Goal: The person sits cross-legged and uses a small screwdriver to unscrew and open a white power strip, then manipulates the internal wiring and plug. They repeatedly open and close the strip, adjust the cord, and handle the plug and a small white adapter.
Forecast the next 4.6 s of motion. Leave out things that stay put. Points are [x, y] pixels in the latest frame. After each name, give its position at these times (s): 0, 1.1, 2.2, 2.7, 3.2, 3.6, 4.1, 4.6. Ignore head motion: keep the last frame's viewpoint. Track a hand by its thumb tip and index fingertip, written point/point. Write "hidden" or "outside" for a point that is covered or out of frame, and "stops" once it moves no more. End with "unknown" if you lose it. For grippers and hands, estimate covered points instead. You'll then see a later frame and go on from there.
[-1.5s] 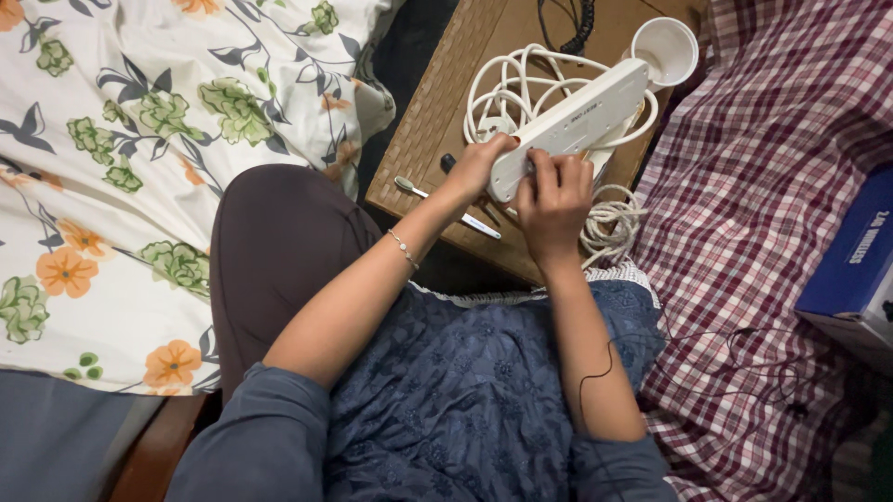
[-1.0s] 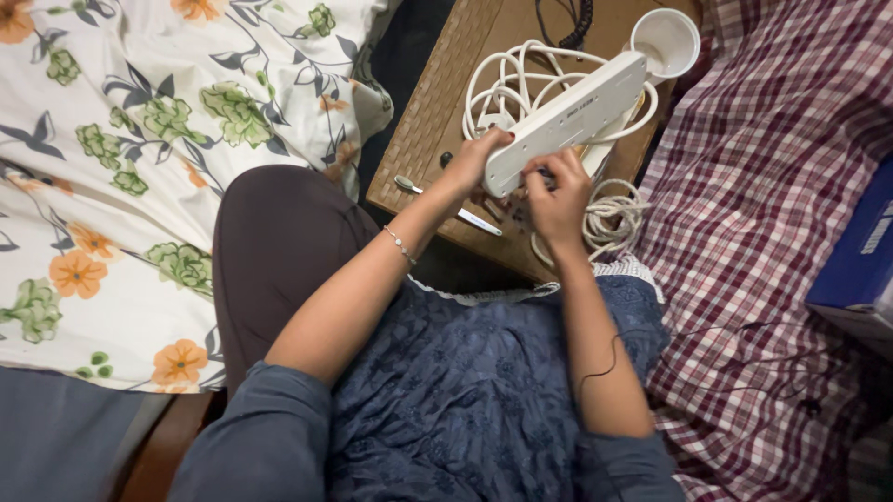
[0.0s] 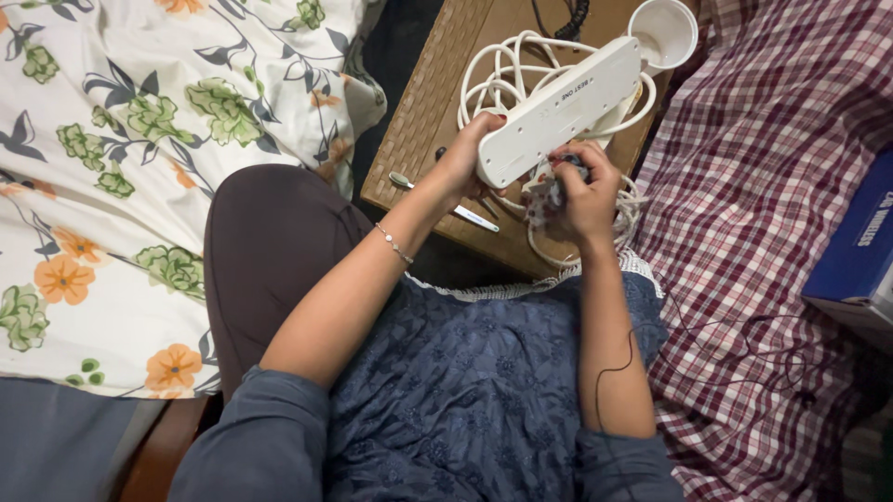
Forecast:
dark patterned cloth: [554, 188] [561, 175] [549, 182] [545, 179] [524, 190] [514, 200] [503, 204] [578, 176]
left hand: [500, 118]/[526, 151] [501, 118]/[526, 153] [494, 121]/[520, 154] [495, 118]/[521, 150] [492, 119]/[519, 148] [491, 119]/[513, 149] [488, 129]/[506, 155] [486, 126]/[508, 158]
right hand: [561, 164]/[556, 155] [553, 161]/[557, 152] [542, 167]/[540, 158] [545, 160]/[549, 157] [521, 171]/[520, 167] [503, 189]/[511, 184] [494, 201]/[507, 197] [582, 151]/[588, 150]

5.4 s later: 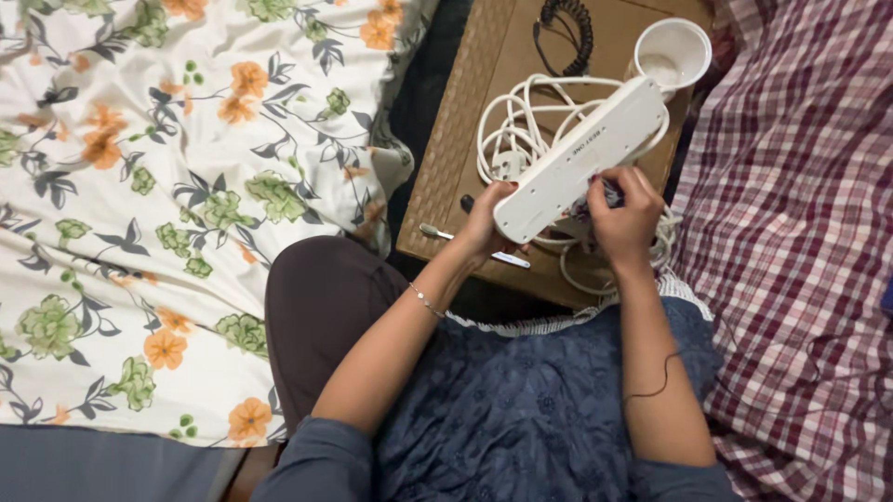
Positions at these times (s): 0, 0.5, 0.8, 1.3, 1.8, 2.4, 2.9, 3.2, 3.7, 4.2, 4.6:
white power strip: [579, 159] [581, 157] [577, 162] [576, 170] [571, 165] [576, 185] [579, 178] [566, 176] [565, 172] [576, 185] [564, 185]
dark patterned cloth: [603, 201] [594, 201] [597, 193] [601, 194] [598, 188] [608, 189] [602, 191] [574, 207] [561, 208] [619, 192] [592, 197]
left hand: [509, 185]/[537, 205] [514, 186]/[537, 206] [513, 193]/[529, 205] [525, 199]/[543, 209] [539, 206]/[539, 205] [536, 240]/[539, 206] [541, 219]/[538, 202] [519, 187]/[526, 192] [525, 186]/[529, 189] [539, 228]/[532, 201] [530, 225]/[523, 206]
right hand: [598, 179]/[603, 178] [594, 186]/[599, 182] [598, 177]/[602, 176] [600, 181]/[605, 171] [592, 168]/[597, 163] [603, 172]/[607, 163] [593, 175]/[596, 165] [561, 192]/[564, 185] [554, 196]/[557, 188] [616, 174]/[618, 167] [584, 181]/[588, 167]

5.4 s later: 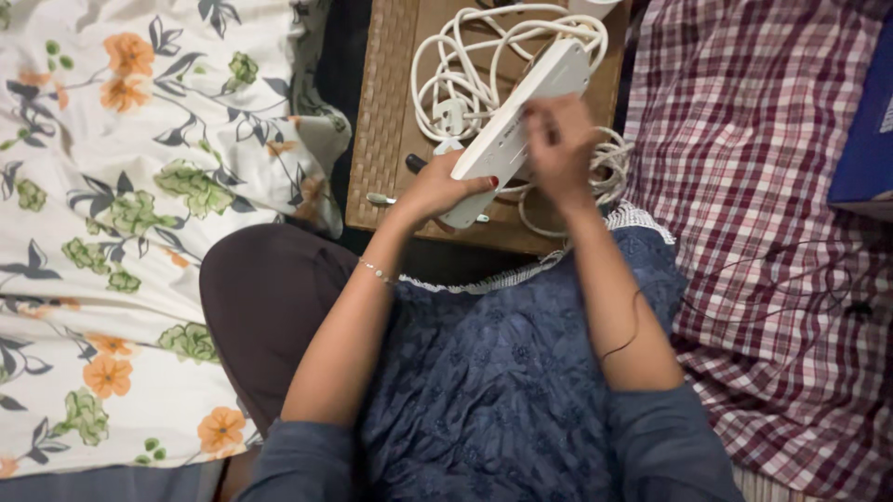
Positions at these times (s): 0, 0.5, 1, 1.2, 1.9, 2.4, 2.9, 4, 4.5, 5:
dark patterned cloth: [544, 132] [584, 91] [579, 97] [585, 96] [609, 125] [587, 127] [584, 122] [581, 124] [565, 124] [532, 128]
left hand: [488, 184]/[483, 171] [488, 196]/[479, 176] [487, 199]/[481, 172] [489, 199]/[480, 170] [488, 190]/[479, 163] [487, 189]/[472, 166] [487, 188]/[471, 167] [488, 196]/[476, 172] [481, 195]/[470, 161] [473, 212]/[484, 149]
right hand: [535, 115]/[536, 110] [587, 96]/[592, 67] [581, 103]/[578, 68] [585, 104]/[580, 65] [626, 110]/[623, 90] [592, 115]/[587, 103] [583, 114]/[583, 108] [584, 107]/[586, 103] [561, 114]/[562, 113] [521, 120]/[527, 115]

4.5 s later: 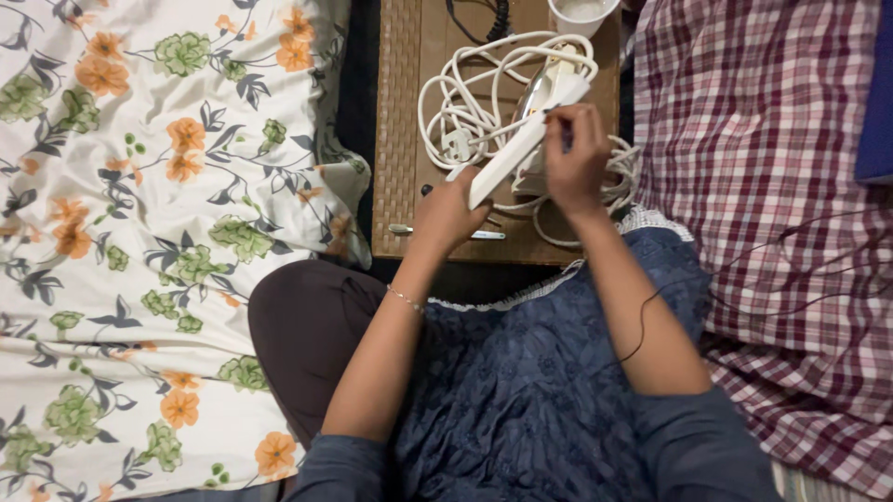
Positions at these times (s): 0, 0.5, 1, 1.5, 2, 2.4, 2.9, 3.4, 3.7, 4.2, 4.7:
white power strip: [525, 142] [527, 150] [524, 146] [523, 140] [522, 141] [523, 141] [519, 141] [530, 148] [535, 146] [524, 137] [429, 67]
dark patterned cloth: [561, 131] [530, 141] [533, 132] [533, 129] [531, 132] [531, 133] [526, 133] [538, 136] [533, 137] [517, 131] [467, 179]
left hand: [490, 208]/[476, 178] [485, 225]/[486, 165] [490, 414]/[476, 374] [424, 439]/[409, 401] [407, 467]/[391, 432] [404, 451]/[388, 420] [422, 344]/[406, 325] [438, 155]/[422, 157] [492, 194]/[461, 171] [479, 202]/[459, 140] [406, 156]/[362, 111]
right hand: [555, 122]/[557, 121] [517, 133]/[522, 128] [520, 125]/[525, 118] [519, 119]/[524, 112] [520, 120]/[525, 114] [520, 119]/[524, 112] [515, 121]/[521, 113] [532, 122]/[537, 113] [537, 135]/[543, 111] [541, 135]/[532, 111] [484, 179]/[490, 171]

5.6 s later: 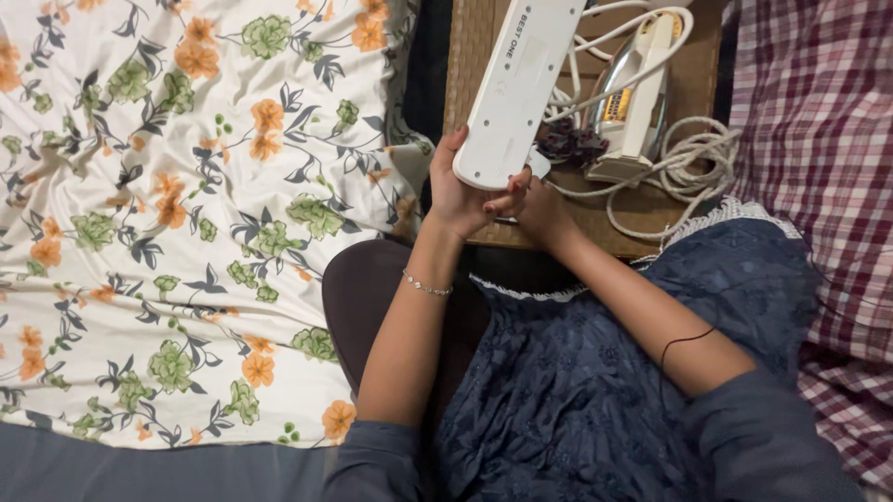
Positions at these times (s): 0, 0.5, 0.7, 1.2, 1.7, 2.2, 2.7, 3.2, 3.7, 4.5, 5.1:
white power strip: [523, 70] [504, 56] [464, 56] [455, 72] [491, 86] [485, 89] [516, 86] [530, 89] [533, 94] stops
black-handled screwdriver: hidden hidden [554, 159] [588, 141] [582, 142] [566, 153] [576, 138] [622, 131] [580, 158] [571, 179] [583, 156]
left hand: [459, 124]/[526, 145] [451, 121]/[511, 132] [428, 118]/[490, 122] [456, 131]/[504, 136] [512, 154]/[499, 140] [479, 121]/[500, 138] [519, 164]/[496, 113] [497, 128]/[504, 111] [491, 127]/[511, 119] [496, 134]/[502, 121] [506, 135]/[504, 120]
right hand: [498, 216]/[495, 210] [517, 202]/[520, 176] [536, 186]/[540, 164] [568, 151]/[578, 137] [577, 152]/[577, 132] [558, 160]/[562, 142] [561, 137]/[575, 132] [652, 104]/[637, 117] [581, 146]/[585, 147] [538, 177]/[569, 168] [559, 142]/[584, 152]

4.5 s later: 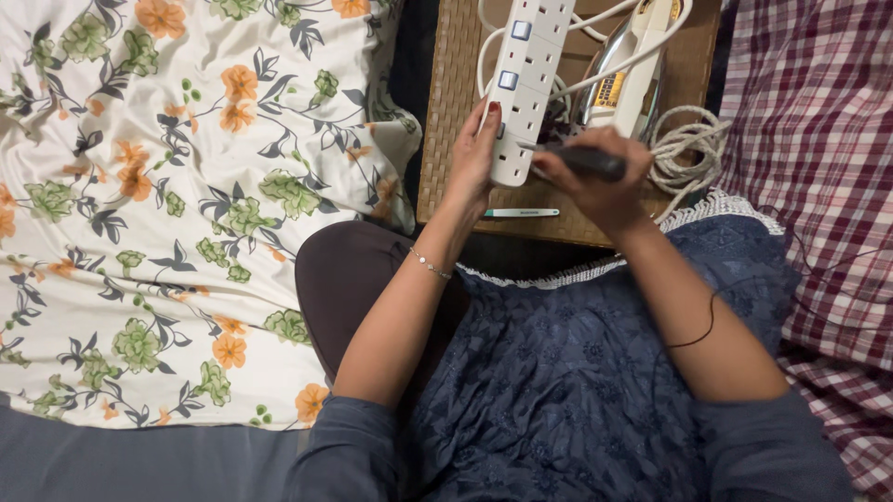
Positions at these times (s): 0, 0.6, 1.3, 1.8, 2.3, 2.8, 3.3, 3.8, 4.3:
white power strip: [527, 71] [531, 71] [541, 73] [537, 70] [540, 76] [529, 75] [560, 83] [545, 97] [547, 101]
black-handled screwdriver: [573, 158] [591, 133] [626, 145] [584, 160] [568, 159] [632, 104] [609, 108] [604, 115] [604, 118]
left hand: [495, 110]/[500, 97] [505, 110]/[503, 95] [511, 108]/[509, 95] [498, 101]/[510, 94] [504, 107]/[507, 93] [512, 119]/[505, 97] [542, 131]/[526, 109] [531, 131]/[533, 106] [539, 133]/[534, 110]
right hand: [538, 155]/[571, 147] [562, 119]/[587, 131] [606, 112]/[618, 134] [550, 146]/[574, 161] [529, 156]/[546, 162] [614, 78]/[604, 83] [573, 99]/[593, 92] [560, 120]/[586, 103] [560, 124]/[585, 106]

